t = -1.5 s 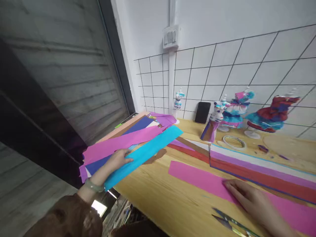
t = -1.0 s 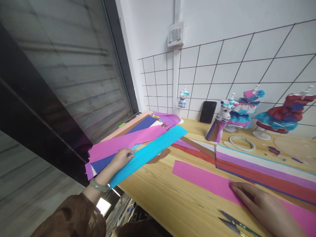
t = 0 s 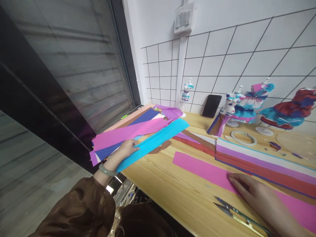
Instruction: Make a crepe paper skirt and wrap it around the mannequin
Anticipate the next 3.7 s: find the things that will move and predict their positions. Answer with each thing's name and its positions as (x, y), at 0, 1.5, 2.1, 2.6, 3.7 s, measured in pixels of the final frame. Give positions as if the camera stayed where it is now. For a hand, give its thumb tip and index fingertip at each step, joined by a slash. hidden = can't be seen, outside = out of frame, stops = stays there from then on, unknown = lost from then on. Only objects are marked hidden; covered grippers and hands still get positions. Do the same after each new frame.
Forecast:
turquoise crepe paper sheet: (155, 142) (234, 187) (213, 154) (201, 156) hidden
brown crepe paper scrap: (160, 147) (160, 147) (160, 147) (155, 167) (138, 116)
left hand: (139, 148)/(135, 149) (150, 154)/(157, 151) (175, 142)/(181, 141) (176, 140)/(176, 143) (136, 121)/(135, 120)
right hand: (230, 181)/(226, 177) (286, 176)/(260, 172) (306, 179)/(300, 170) (292, 181)/(299, 193) unknown

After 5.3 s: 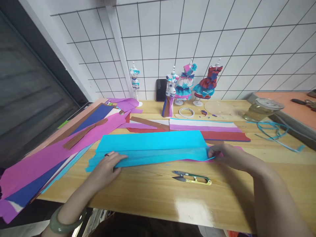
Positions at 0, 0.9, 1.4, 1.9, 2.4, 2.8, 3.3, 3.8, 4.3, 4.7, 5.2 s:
turquoise crepe paper sheet: (151, 147) (149, 155) (149, 154) (150, 155) (152, 154) (152, 156) (152, 155) (150, 156) stops
yellow and black thread snips: (193, 178) (195, 188) (257, 177) (267, 183) stops
left hand: (119, 165)/(128, 158) (138, 178)/(139, 177) (145, 175)/(145, 175) (145, 176)/(145, 178) (115, 173)/(116, 169) (86, 173)/(91, 168) (90, 172)/(92, 165) (118, 186)/(119, 179) (140, 182)/(145, 181) (143, 182)/(147, 182) (144, 182)/(145, 184)
right hand: (217, 158)/(215, 162) (203, 197)/(197, 194) (263, 186)/(261, 186) (207, 173)/(202, 161) (207, 170)/(204, 165) (207, 170)/(204, 165) (208, 171)/(205, 168) (215, 182)/(210, 180) (216, 182)/(210, 180) (215, 181)/(211, 179) (221, 180)/(218, 182)

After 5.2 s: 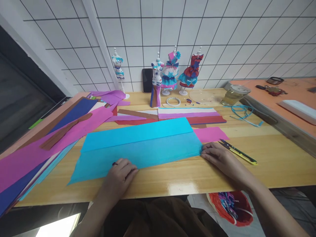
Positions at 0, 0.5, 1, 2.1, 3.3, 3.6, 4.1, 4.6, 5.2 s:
left hand: (136, 169)/(138, 171) (137, 165)/(134, 171) (137, 164)/(131, 171) (137, 165)/(130, 171) (138, 166)/(129, 171) (138, 165)/(128, 172) (136, 166)/(131, 162) (133, 166)/(140, 159) (130, 170)/(148, 165)
right hand: (204, 156)/(202, 158) (204, 154)/(206, 159) (203, 153)/(208, 159) (202, 153)/(206, 157) (202, 153)/(206, 156) (201, 152)/(205, 156) (204, 153)/(206, 154) (205, 154)/(195, 147) (201, 161)/(186, 154)

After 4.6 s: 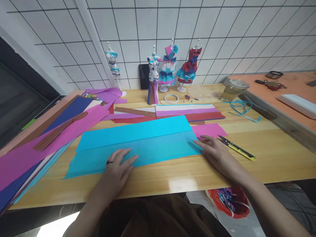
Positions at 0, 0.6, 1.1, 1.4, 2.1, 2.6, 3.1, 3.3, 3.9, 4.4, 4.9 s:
left hand: (130, 165)/(137, 158) (128, 169)/(145, 164) (129, 172)/(146, 164) (133, 175)/(146, 164) stops
right hand: (203, 151)/(193, 144) (199, 159)/(184, 151) (193, 162)/(181, 150) (149, 180)/(142, 164) (177, 171)/(173, 153) (199, 155)/(191, 148) (193, 156)/(186, 148) (190, 157)/(185, 152) (196, 166)/(190, 157) (194, 167)/(181, 155) (188, 169)/(172, 157)

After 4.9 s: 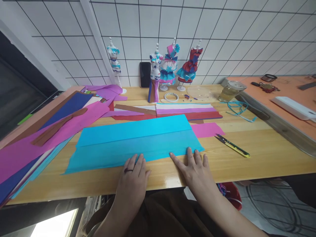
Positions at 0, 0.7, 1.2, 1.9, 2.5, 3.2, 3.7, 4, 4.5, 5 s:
left hand: (147, 169)/(147, 160) (182, 185)/(168, 159) (180, 186)/(165, 160) stops
right hand: (187, 165)/(172, 153) (185, 166)/(172, 154) (175, 170)/(171, 156) (206, 147)/(204, 141) (202, 145)/(200, 138) (200, 149)/(200, 142) (200, 149)/(198, 143) (201, 149)/(199, 143) (199, 162)/(188, 152) (201, 165)/(192, 149)

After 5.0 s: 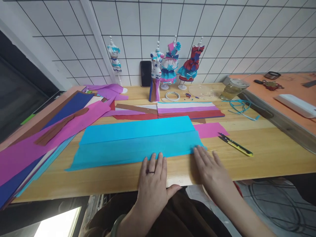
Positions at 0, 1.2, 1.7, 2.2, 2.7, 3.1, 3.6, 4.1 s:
left hand: (180, 186)/(166, 159) (180, 189)/(166, 159) (164, 195)/(156, 162) (92, 175)/(90, 158) (76, 167)/(77, 171) (77, 168)/(73, 172) (77, 168)/(73, 173) (75, 168)/(71, 165)
right hand: (203, 164)/(194, 148) (187, 163)/(195, 149) (163, 178)/(159, 159) (161, 181)/(158, 160) (161, 183)/(159, 160) (161, 182)/(159, 160) (161, 182)/(159, 160) (160, 180)/(158, 161)

